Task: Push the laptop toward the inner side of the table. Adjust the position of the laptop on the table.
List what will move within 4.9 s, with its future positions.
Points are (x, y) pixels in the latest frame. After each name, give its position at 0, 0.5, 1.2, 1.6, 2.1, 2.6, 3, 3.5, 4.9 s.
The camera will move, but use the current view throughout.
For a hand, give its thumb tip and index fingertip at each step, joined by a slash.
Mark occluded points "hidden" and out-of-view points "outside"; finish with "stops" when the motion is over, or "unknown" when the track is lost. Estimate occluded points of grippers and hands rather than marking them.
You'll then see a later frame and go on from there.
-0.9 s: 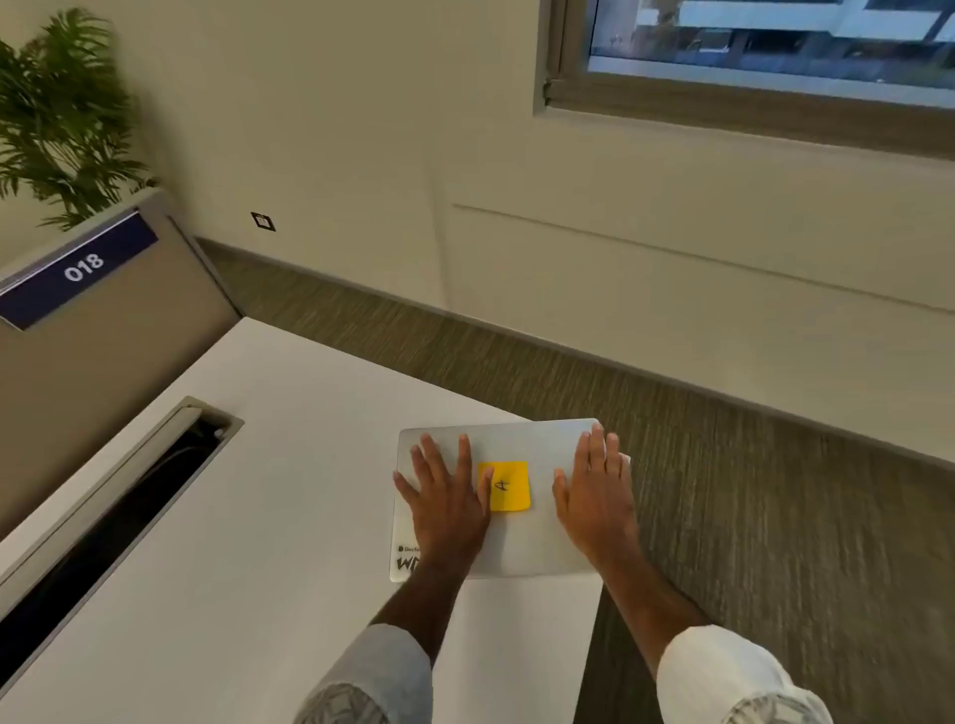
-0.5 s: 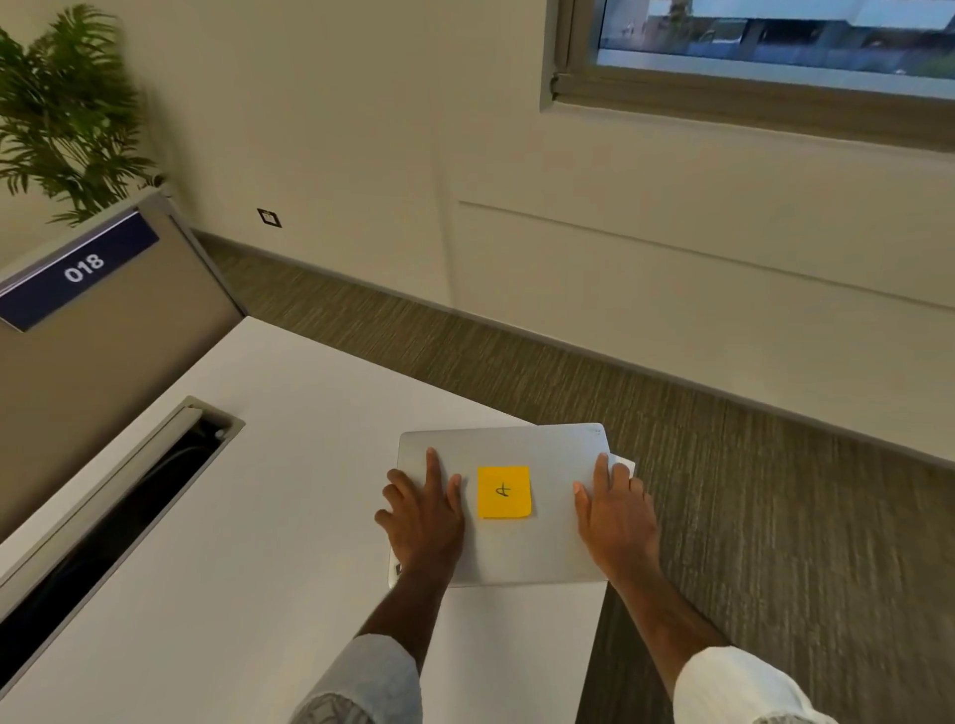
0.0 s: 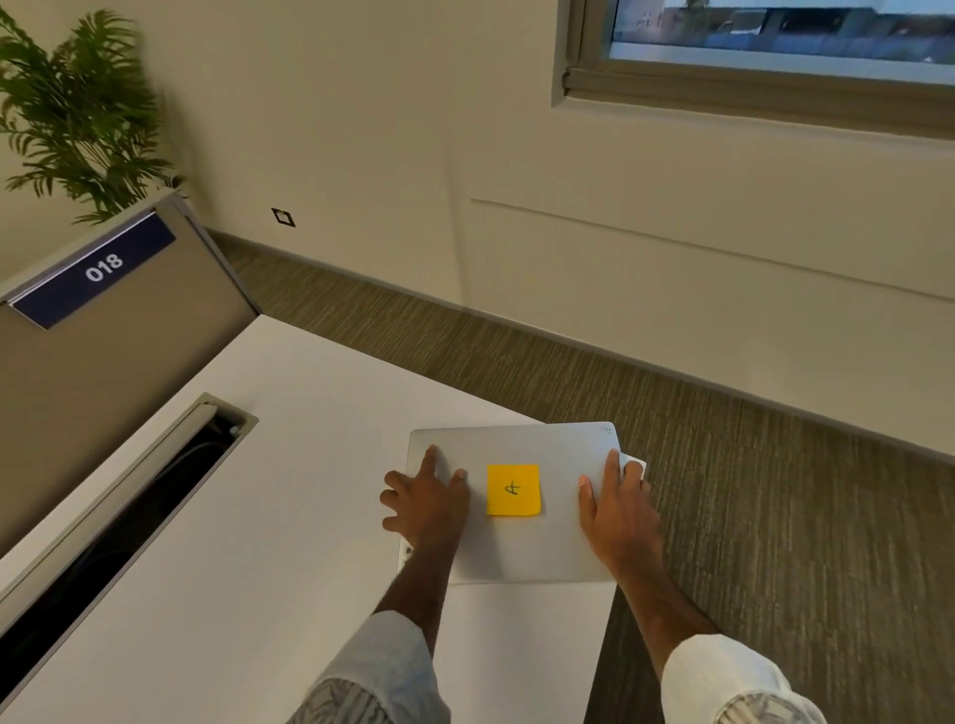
silver laptop with yellow sticky note: (513, 502) (522, 507) (494, 530) (451, 551) (352, 608) outside outside outside outside
left hand: (464, 471)/(434, 456) (457, 473)/(422, 447) (422, 502)/(389, 464) (372, 527)/(338, 493) (259, 602)/(213, 567) outside outside outside outside
right hand: (585, 481)/(615, 456) (592, 483)/(628, 450) (563, 504)/(605, 461) (519, 516)/(558, 465) (419, 558)/(459, 492) (254, 687)/(308, 583) outside/(198, 667) outside outside

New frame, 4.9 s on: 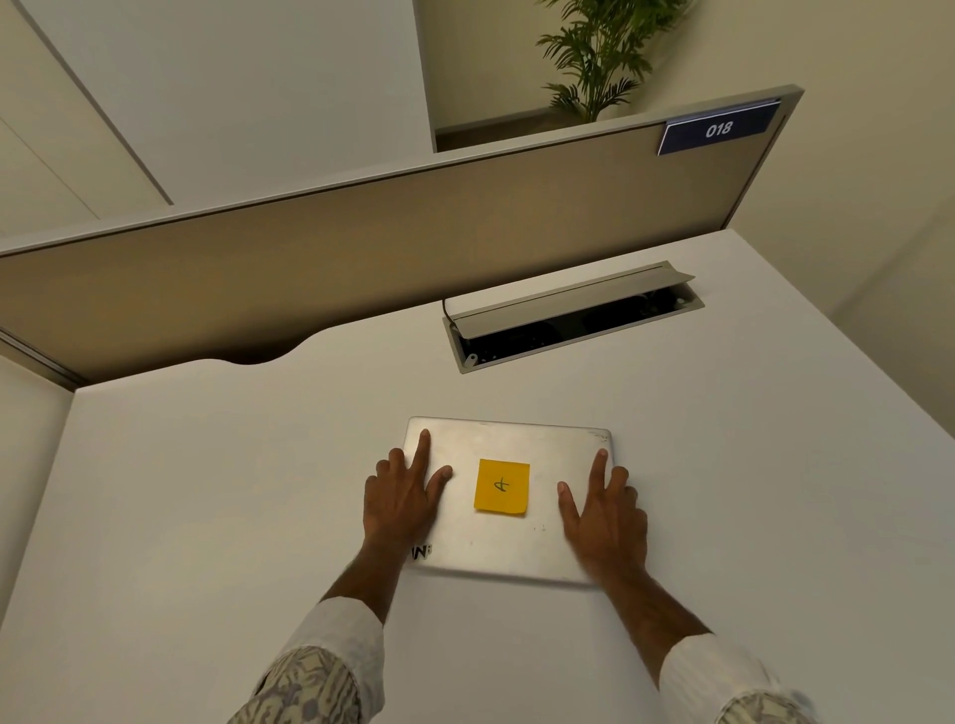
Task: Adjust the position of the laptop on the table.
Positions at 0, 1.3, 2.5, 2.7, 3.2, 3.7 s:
silver laptop with yellow sticky note: (507, 499) (506, 500) (478, 505) (454, 515) stops
left hand: (446, 466)/(418, 429) (455, 481)/(412, 456) (427, 496)/(354, 472) (402, 517)/(327, 499) (393, 519)/(322, 499) (391, 521)/(323, 497)
right hand: (565, 487)/(609, 456) (571, 498)/(623, 478) (528, 471)/(579, 463) (504, 475)/(551, 463) (496, 481)/(542, 477) (496, 487)/(540, 482)

